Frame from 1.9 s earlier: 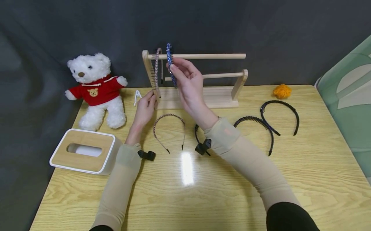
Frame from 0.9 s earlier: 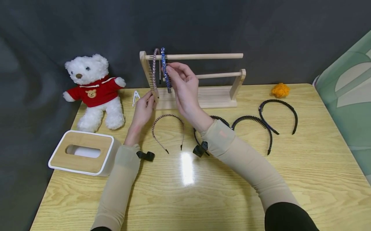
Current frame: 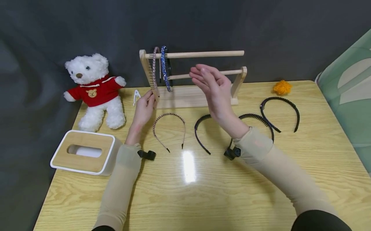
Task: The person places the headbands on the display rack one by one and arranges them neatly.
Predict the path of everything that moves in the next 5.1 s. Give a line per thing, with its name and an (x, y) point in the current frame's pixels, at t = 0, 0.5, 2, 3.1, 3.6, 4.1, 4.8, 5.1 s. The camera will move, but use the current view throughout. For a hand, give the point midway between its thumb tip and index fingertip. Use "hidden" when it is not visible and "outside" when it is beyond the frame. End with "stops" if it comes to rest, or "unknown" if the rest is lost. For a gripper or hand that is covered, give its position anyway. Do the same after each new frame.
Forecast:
right hand: (204, 68) (234, 70) (288, 88) (289, 99) (289, 99) (289, 100) (295, 97) (297, 96)

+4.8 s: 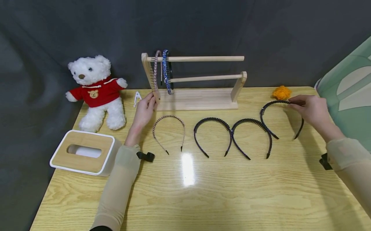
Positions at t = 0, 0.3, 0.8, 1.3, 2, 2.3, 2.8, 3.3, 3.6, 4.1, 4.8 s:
navy toothed headband: (281, 101) (283, 100) (284, 100) (286, 102) (286, 90) (286, 84) (285, 73) (284, 65) (284, 59) (284, 54) (284, 42)
right hand: (294, 103) (296, 101) (294, 101) (299, 102) (306, 93) (306, 88) (307, 80) (307, 73) (309, 69) (309, 64) (309, 54)

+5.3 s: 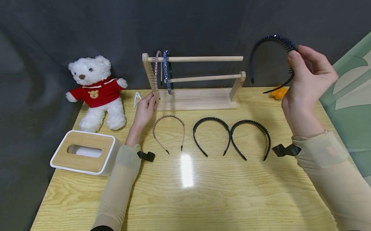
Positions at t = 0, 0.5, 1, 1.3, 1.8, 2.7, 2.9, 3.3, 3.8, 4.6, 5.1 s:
navy toothed headband: (276, 38) (267, 34) (255, 35) (248, 36) (235, 40) (218, 35) (212, 36) (204, 35) (193, 38) (181, 48) (178, 52)
right hand: (299, 50) (288, 46) (275, 47) (267, 48) (253, 50) (234, 46) (228, 46) (218, 46) (204, 49) (189, 59) (184, 62)

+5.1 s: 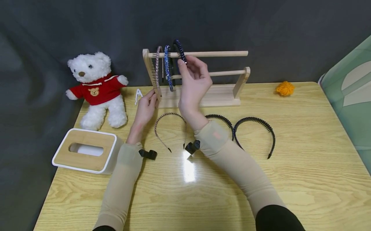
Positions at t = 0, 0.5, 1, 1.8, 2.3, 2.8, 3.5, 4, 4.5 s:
navy toothed headband: (180, 47) (181, 52) (182, 57) (181, 64) stops
right hand: (186, 58) (184, 62) (186, 62) (214, 65) (233, 69) (256, 82) (267, 107) (264, 116) (263, 121)

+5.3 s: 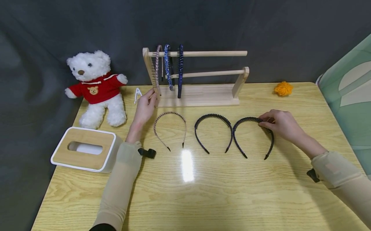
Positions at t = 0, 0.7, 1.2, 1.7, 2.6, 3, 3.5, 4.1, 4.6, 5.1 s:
black toothed headband: (254, 119) (259, 116) (267, 107) (278, 95) (283, 81) (284, 74) (283, 67) (282, 60) (280, 50) (279, 43)
right hand: (264, 122) (272, 120) (284, 114) (297, 105) (305, 92) (308, 84) (307, 77) (304, 70) (303, 61) (300, 54)

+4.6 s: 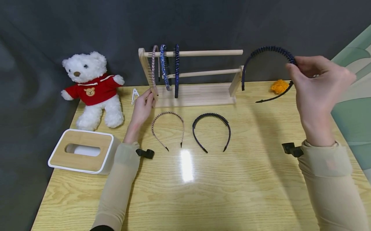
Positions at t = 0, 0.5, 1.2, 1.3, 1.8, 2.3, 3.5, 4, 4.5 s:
black toothed headband: (274, 49) (272, 41) (266, 31) (264, 29) (258, 26) (245, 25) (219, 32) (210, 35) (198, 39)
right hand: (298, 59) (295, 52) (288, 40) (286, 40) (277, 36) (263, 34) (233, 41) (222, 43) (210, 47)

